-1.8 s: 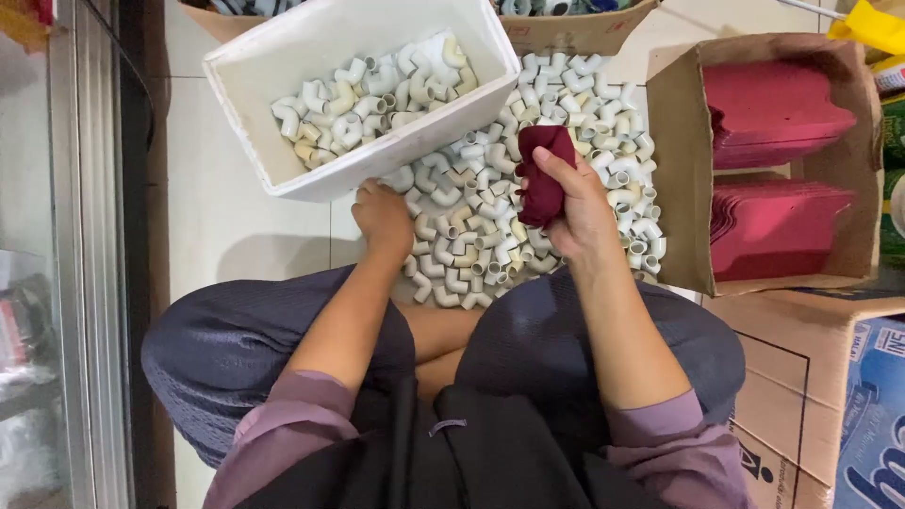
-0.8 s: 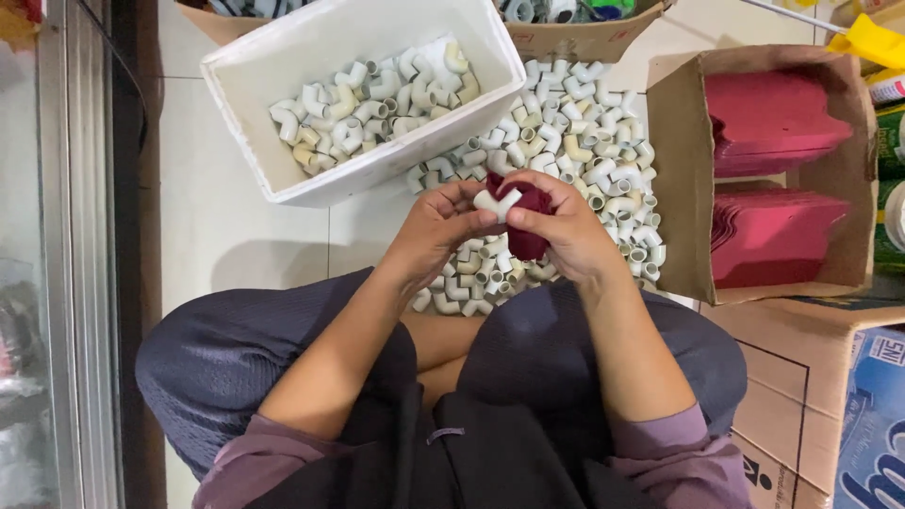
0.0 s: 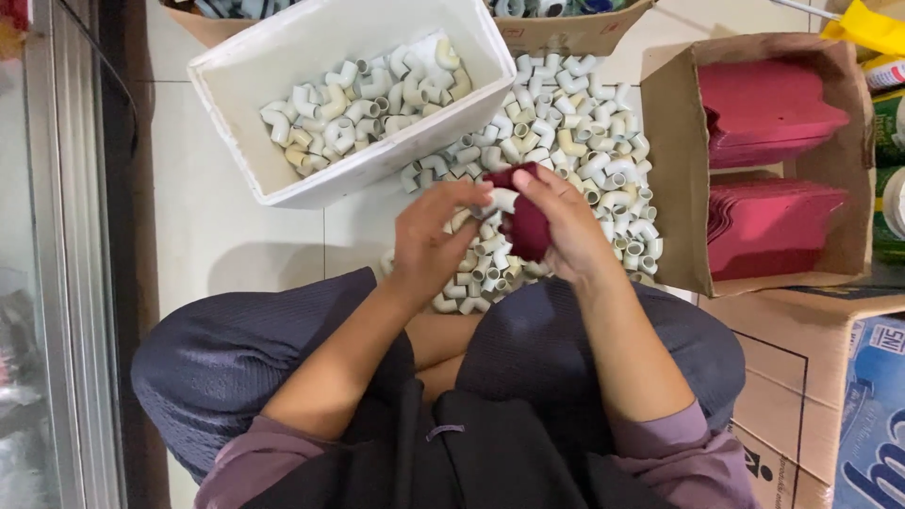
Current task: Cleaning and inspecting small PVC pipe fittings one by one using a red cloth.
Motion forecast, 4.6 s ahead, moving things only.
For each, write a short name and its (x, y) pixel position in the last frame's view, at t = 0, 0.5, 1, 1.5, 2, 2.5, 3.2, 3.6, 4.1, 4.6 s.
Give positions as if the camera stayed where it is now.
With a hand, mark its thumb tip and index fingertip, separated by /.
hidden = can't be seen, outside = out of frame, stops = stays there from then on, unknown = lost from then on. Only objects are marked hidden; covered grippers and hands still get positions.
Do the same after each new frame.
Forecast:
dark red cloth: (527, 218) (512, 205) (497, 207) (520, 235) (520, 230) (528, 196) (567, 169) (521, 182) (504, 206) (497, 201)
white PVC elbow fitting: (501, 201) (480, 193) (473, 186) (499, 207) (500, 225) (400, 144) hidden hidden hidden hidden
left hand: (489, 214)/(488, 201) (483, 206)/(472, 170) (477, 194)/(459, 158) (478, 205)/(489, 219) (484, 199)/(494, 217) (375, 136)/(414, 151) (427, 209)/(409, 200) (465, 186)/(454, 188) (448, 180)/(461, 185) (465, 191)/(461, 179)
right hand: (522, 177)/(512, 173) (494, 186)/(498, 174) (474, 207)/(482, 173) (501, 237)/(490, 197) (487, 256)/(499, 216) (498, 197)/(503, 181) (573, 154)/(583, 135) (502, 164)/(513, 144) (496, 194)/(479, 184) (486, 189)/(480, 158)

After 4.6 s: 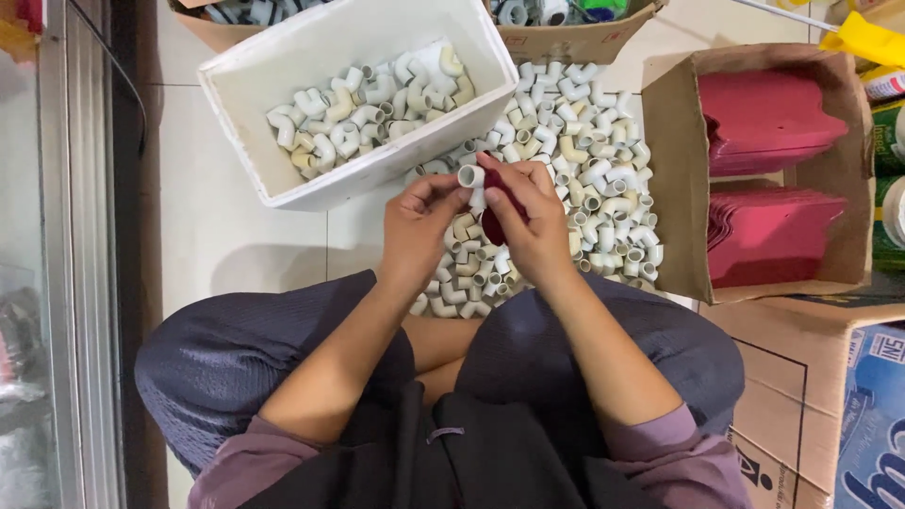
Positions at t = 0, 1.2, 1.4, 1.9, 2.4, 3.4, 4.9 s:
dark red cloth: (499, 202) (500, 232) (508, 231) (524, 211) (530, 192) (554, 180) (494, 202)
white PVC elbow fitting: (474, 184) (475, 186) (481, 188) (485, 187) (368, 120) hidden hidden
left hand: (468, 193)/(463, 181) (483, 197)/(485, 163) (492, 210)/(486, 161) (481, 204)/(476, 179) (348, 125)/(389, 121) (477, 203)/(465, 184) (456, 182)/(470, 182)
right hand: (488, 191)/(482, 160) (489, 205)/(492, 195) (493, 203)/(493, 195) (489, 205)/(507, 203) (534, 167)/(532, 160) (583, 142)/(564, 139) (485, 203)/(484, 189)

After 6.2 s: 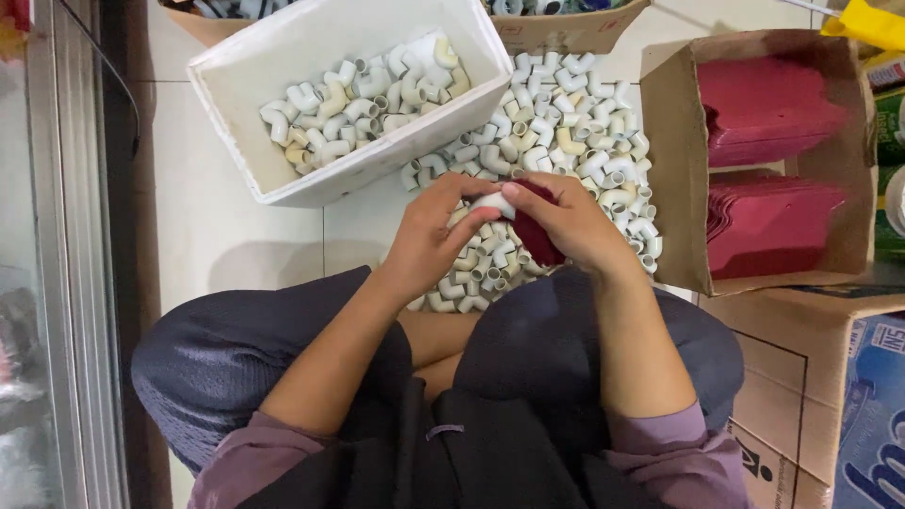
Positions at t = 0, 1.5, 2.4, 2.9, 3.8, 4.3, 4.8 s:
dark red cloth: (534, 222) (478, 188) (504, 203) (505, 220) (514, 203) (496, 219) (495, 217)
white PVC elbow fitting: hidden (463, 187) (468, 199) (470, 194) (473, 203) (454, 181) (465, 211)
left hand: (499, 212)/(500, 186) (465, 192)/(468, 190) (465, 198)/(471, 188) (477, 213)/(465, 175) (472, 213)/(482, 193) (459, 201)/(444, 170) (473, 221)/(470, 196)
right hand: (511, 189)/(512, 209) (476, 185)/(466, 163) (483, 202)/(489, 178) (482, 200)/(485, 187) (507, 180)/(499, 174) (477, 213)/(477, 208) (483, 196)/(492, 202)

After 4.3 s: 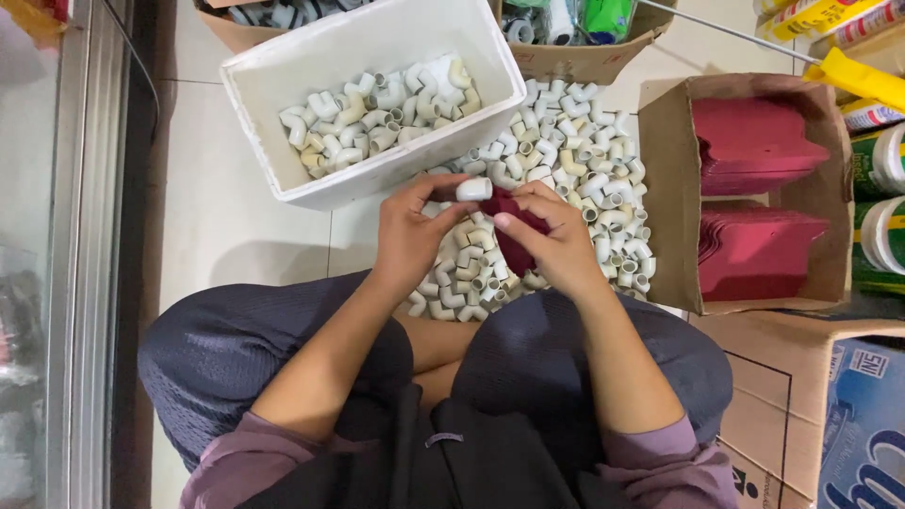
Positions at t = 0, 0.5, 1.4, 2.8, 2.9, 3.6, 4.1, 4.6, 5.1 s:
dark red cloth: (513, 228) (513, 225) (547, 197) (490, 194) (496, 213) (511, 216) (527, 222) (519, 213) (513, 217)
white PVC elbow fitting: (475, 189) (485, 218) hidden hidden hidden hidden hidden hidden hidden
cream PVC elbow fitting: hidden hidden hidden (459, 185) (465, 189) (484, 199) (495, 189) (493, 203) (481, 190)
left hand: (479, 209)/(466, 179) (493, 228)/(492, 204) (478, 237)/(478, 227) (452, 178)/(475, 172) (454, 185)/(474, 174) (488, 203)/(492, 187) (485, 199)/(470, 186) (493, 206)/(499, 193) (484, 208)/(463, 186)
right hand: (496, 222)/(495, 216) (503, 205)/(510, 212) (566, 171)/(546, 172) (478, 211)/(481, 180) (488, 208)/(491, 195) (495, 214)/(500, 186) (508, 208)/(521, 195) (490, 221)/(498, 176) (490, 218)/(501, 202)

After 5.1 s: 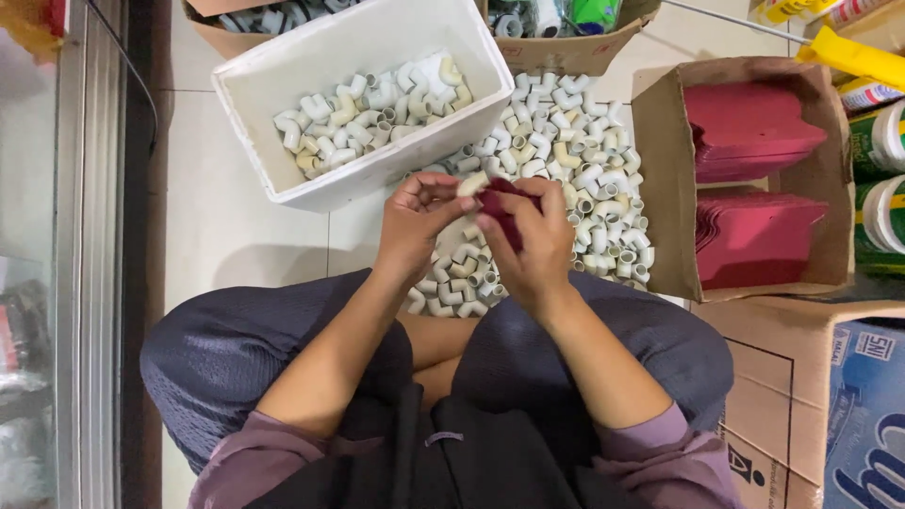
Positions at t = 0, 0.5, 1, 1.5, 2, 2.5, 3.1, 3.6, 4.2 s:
dark red cloth: (502, 211) (551, 198) (546, 189) (521, 189) (470, 203) (527, 226) (504, 246) (497, 228) (502, 223)
cream PVC elbow fitting: (471, 185) (412, 151) hidden hidden hidden hidden hidden hidden hidden
white PVC elbow fitting: hidden hidden hidden (462, 202) (472, 207) (489, 213) (476, 204) (472, 196) (487, 210)
left hand: (475, 203)/(455, 181) (391, 144)/(400, 142) (459, 210)/(445, 205) (464, 217)/(455, 208) (468, 212)/(481, 215) (478, 224)/(487, 215) (477, 217)/(475, 189) (463, 198)/(471, 185) (483, 223)/(480, 196)
right hand: (479, 213)/(490, 196) (562, 169)/(555, 175) (549, 170)/(536, 169) (512, 206)/(520, 168) (477, 217)/(467, 180) (515, 206)/(511, 186) (484, 208)/(485, 205) (471, 215)/(483, 206) (503, 192)/(495, 191)

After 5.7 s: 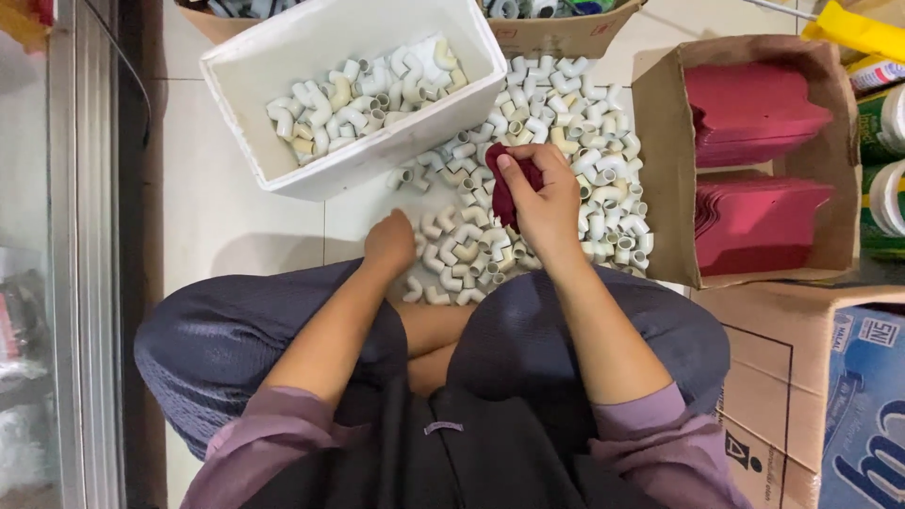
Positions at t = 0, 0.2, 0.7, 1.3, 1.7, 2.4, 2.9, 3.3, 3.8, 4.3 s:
dark red cloth: (511, 184) (507, 182) (480, 190) (507, 239) (483, 214) (460, 212) (480, 194) (506, 237) (486, 194) (524, 179)
off-white PVC elbow fitting: hidden hidden (461, 185) (479, 188) (462, 181) (446, 161) (456, 191) (477, 207) (398, 130) hidden
left hand: (408, 241)/(395, 222) (417, 214)/(401, 190) (465, 196)/(459, 174) (464, 189)/(468, 160) (469, 195)/(463, 178) (448, 174)/(429, 161) (467, 201)/(454, 175) (474, 219)/(472, 185) (379, 134)/(410, 139) (424, 228)/(418, 235)
right hand: (501, 161)/(506, 156) (499, 161)/(502, 156) (480, 170)/(477, 165) (509, 181)/(480, 205) (452, 210)/(477, 202) (456, 202)/(450, 190) (475, 178)/(477, 178) (484, 177)/(488, 209) (471, 186)/(487, 181) (501, 188)/(520, 142)

